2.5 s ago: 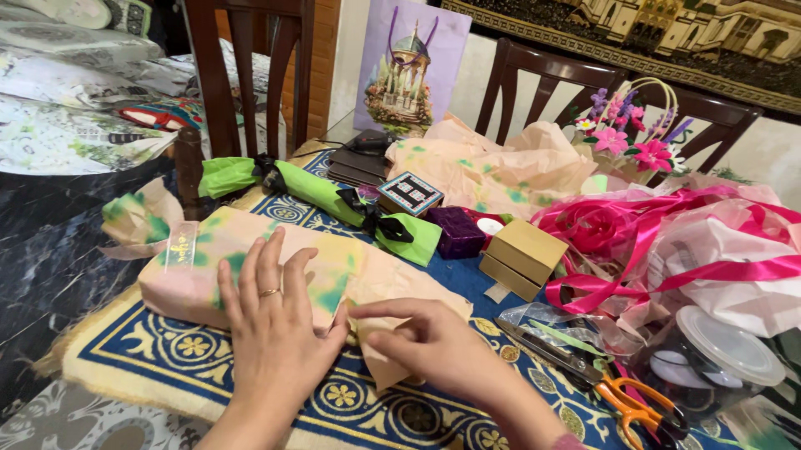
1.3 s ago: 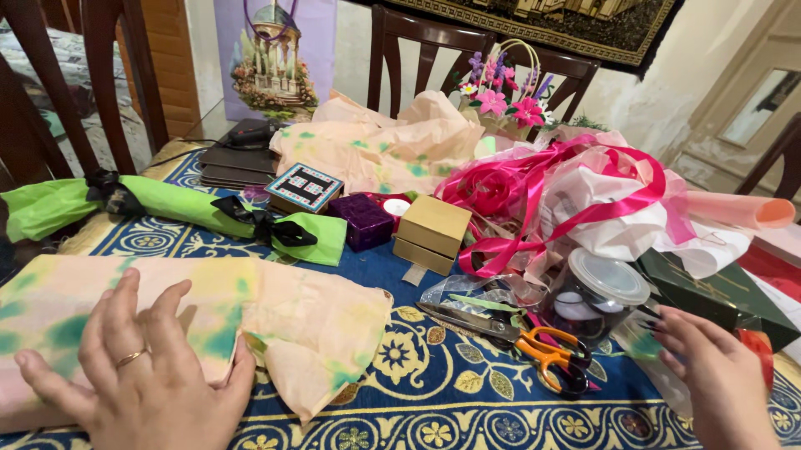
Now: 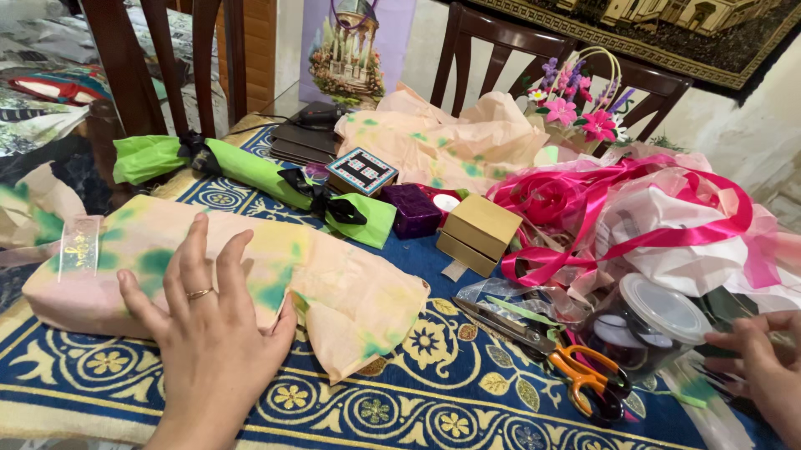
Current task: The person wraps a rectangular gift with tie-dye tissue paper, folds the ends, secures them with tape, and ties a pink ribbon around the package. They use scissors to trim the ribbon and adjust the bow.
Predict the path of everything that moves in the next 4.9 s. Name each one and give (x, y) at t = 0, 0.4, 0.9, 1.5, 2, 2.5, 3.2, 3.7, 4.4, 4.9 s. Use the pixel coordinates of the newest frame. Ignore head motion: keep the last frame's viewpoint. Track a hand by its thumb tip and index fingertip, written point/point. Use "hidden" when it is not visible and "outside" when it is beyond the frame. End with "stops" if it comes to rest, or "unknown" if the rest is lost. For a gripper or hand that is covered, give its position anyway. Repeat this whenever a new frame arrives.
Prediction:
gift wrapped in tie-dye tissue paper: (206, 275) (193, 278) (182, 268) (184, 270) (184, 271) (184, 269) (185, 266) (201, 268) stops
left hand: (292, 299)/(240, 238) (289, 302)/(234, 243) (281, 316)/(230, 248) (281, 312)/(234, 247) (281, 310)/(232, 250) (280, 310)/(233, 250) (282, 317)/(236, 247) (286, 236)/(273, 203) (304, 234)/(310, 248) (311, 232)/(305, 252)
right hand: (741, 318)/(750, 325) (451, 297)/(448, 290) (303, 301)/(303, 297) (285, 302)/(292, 292) (286, 295)/(304, 253) (287, 295)/(297, 277) (329, 257)/(349, 207) (320, 260)/(327, 258) (312, 283)/(321, 275) (329, 292)/(338, 255)

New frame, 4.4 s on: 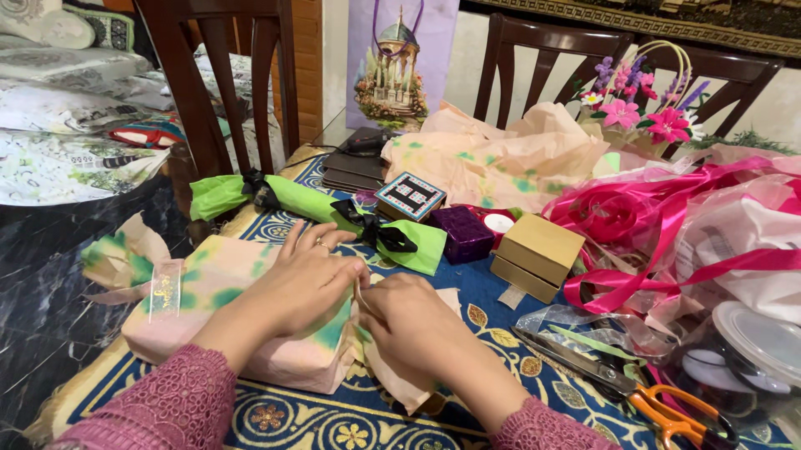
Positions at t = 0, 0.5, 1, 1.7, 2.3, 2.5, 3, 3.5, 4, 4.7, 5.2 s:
gift wrapped in tie-dye tissue paper: (250, 310) (253, 311) (254, 314) (251, 313) (261, 319) (265, 319) (260, 317) (256, 318) (250, 314) (256, 303) (244, 311)
left hand: (352, 270)/(358, 282) (358, 269)/(354, 287) (360, 281)/(354, 300) (350, 305)/(351, 293) (366, 298)/(363, 301) (354, 293)/(369, 295) (348, 305)/(365, 284) (348, 313)/(357, 294) (349, 365)/(358, 295) (363, 342)/(361, 276) (343, 357)/(354, 283)
right hand: (362, 321)/(370, 311) (379, 331)/(386, 289) (378, 327)/(365, 313) (377, 315)/(378, 306) (386, 318)/(378, 301) (381, 319)/(373, 307) (378, 314)/(367, 298) (435, 315)/(421, 284) (508, 299)/(492, 268) (516, 308)/(505, 282) (402, 389)/(389, 333)

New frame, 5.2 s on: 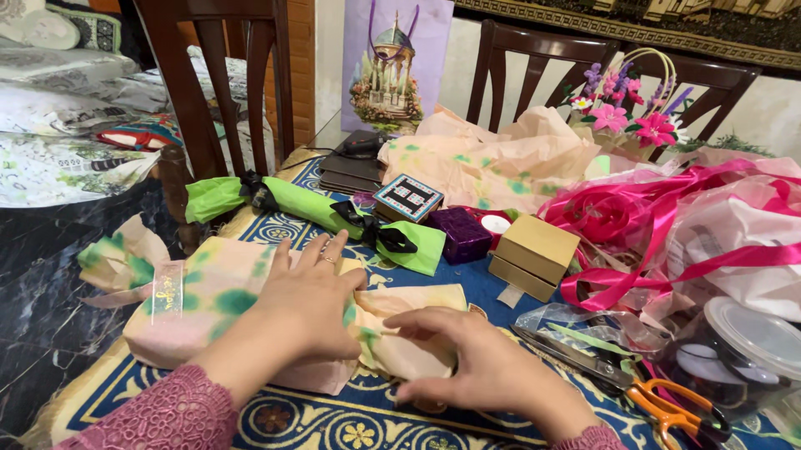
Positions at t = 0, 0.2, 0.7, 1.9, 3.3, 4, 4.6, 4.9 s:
orange-handled scissors: (626, 387) (626, 387) (626, 387) (626, 387) (650, 378) (717, 418) (784, 416) (756, 406)
left hand: (348, 355)/(357, 282) (343, 355)/(357, 281) (349, 355)/(357, 279) (364, 370)/(367, 279) (359, 284)/(353, 291) (757, 344)/(743, 359) (744, 336)/(741, 349) (729, 331)/(731, 343)
right hand: (409, 385)/(394, 330) (435, 347)/(422, 321) (414, 373)/(405, 318) (570, 309)/(566, 300) (695, 435)/(694, 389) outside/(701, 403) outside/(735, 389) outside/(716, 388)

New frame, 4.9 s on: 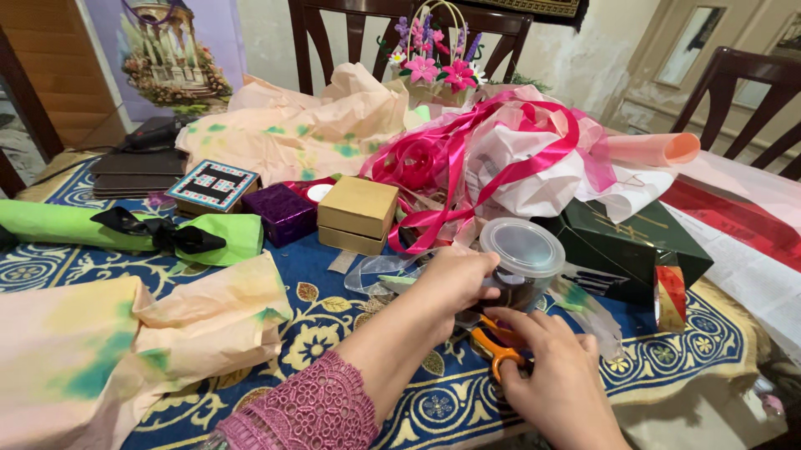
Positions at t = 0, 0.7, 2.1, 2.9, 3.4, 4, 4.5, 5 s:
orange-handled scissors: (476, 328) (458, 319) (437, 326) (445, 322) (437, 329) (398, 357) (365, 401) (365, 401)
left hand: (497, 255)/(503, 264) (383, 192)/(380, 198) (319, 200)/(333, 220) (264, 188)/(244, 140) (284, 240)/(259, 171) (178, 229)/(170, 192) (169, 370)/(170, 310) (140, 383)/(127, 333)
right hand: (502, 360)/(491, 307) (493, 358)/(451, 344) (449, 379)/(433, 349) (460, 376)/(468, 306) (458, 384)/(455, 305) (429, 412)/(397, 329) (225, 320)/(238, 310) (207, 329)/(220, 323)

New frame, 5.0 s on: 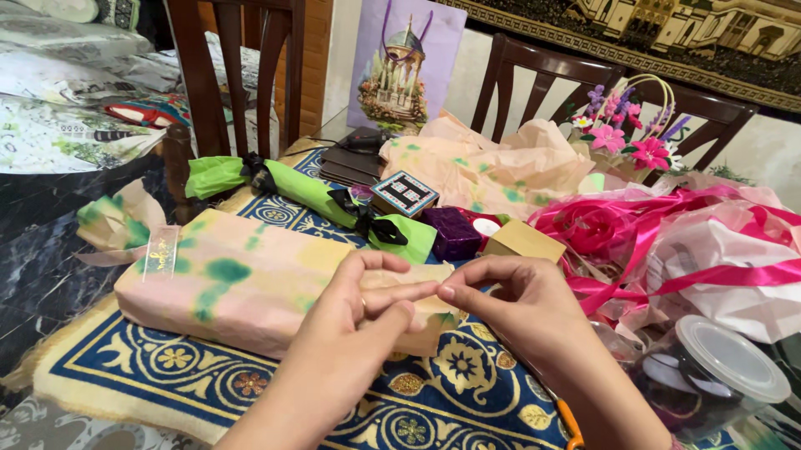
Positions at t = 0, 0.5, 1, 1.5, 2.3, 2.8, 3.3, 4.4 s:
gift wrapped in tie-dye tissue paper: (250, 281) (241, 297) (247, 294) (246, 290) (240, 291) (239, 292) (244, 292) (247, 292)
left hand: (410, 312)/(403, 275) (332, 247)/(347, 215) (341, 248)/(360, 235) (355, 261)/(367, 214) (356, 271)/(350, 206) (356, 272)/(351, 206) stops
right hand: (447, 293)/(447, 294) (382, 264)/(389, 200) (369, 280)/(383, 214) (411, 237)/(404, 237) (365, 255)/(357, 258) (361, 259)/(354, 265) (356, 257)/(353, 263) (345, 258)/(358, 268)

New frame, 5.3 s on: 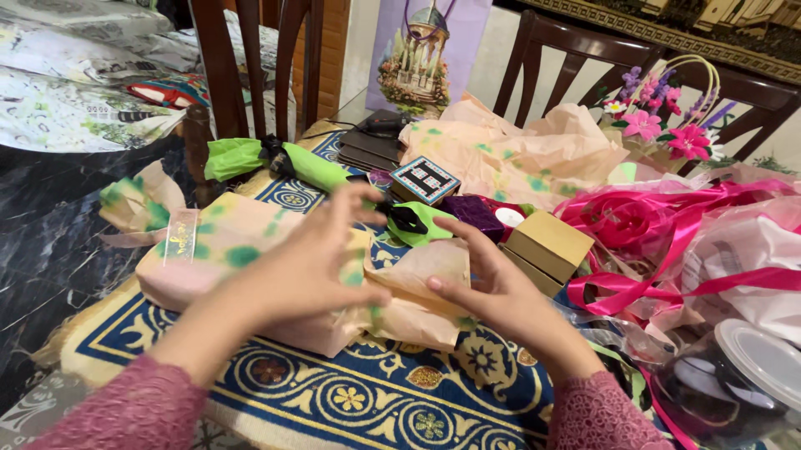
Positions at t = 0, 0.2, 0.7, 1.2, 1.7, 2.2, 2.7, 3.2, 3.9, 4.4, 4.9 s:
bright pink satin ribbon: (642, 234) (642, 234) (642, 234) (642, 234) (642, 234) (642, 234) (642, 234) (642, 234) (645, 218) (665, 219) (662, 236)
left hand: (382, 292)/(373, 193) (385, 333)/(404, 224) (380, 326)/(399, 235) (431, 238)/(458, 230) (598, 291)/(640, 291) (665, 348)/(616, 273) (653, 387)/(611, 312) (641, 369)/(612, 308) (588, 319)/(575, 268) (563, 277)/(556, 245) (652, 245)/(636, 231)
right hand: (431, 288)/(432, 223) (428, 289)/(419, 246) (421, 290)/(412, 262) (526, 258)/(513, 235) (673, 300)/(654, 293) outside (800, 379)/outside outside (609, 255)/(608, 244) (724, 271)/(739, 245) (659, 282)/(681, 203)

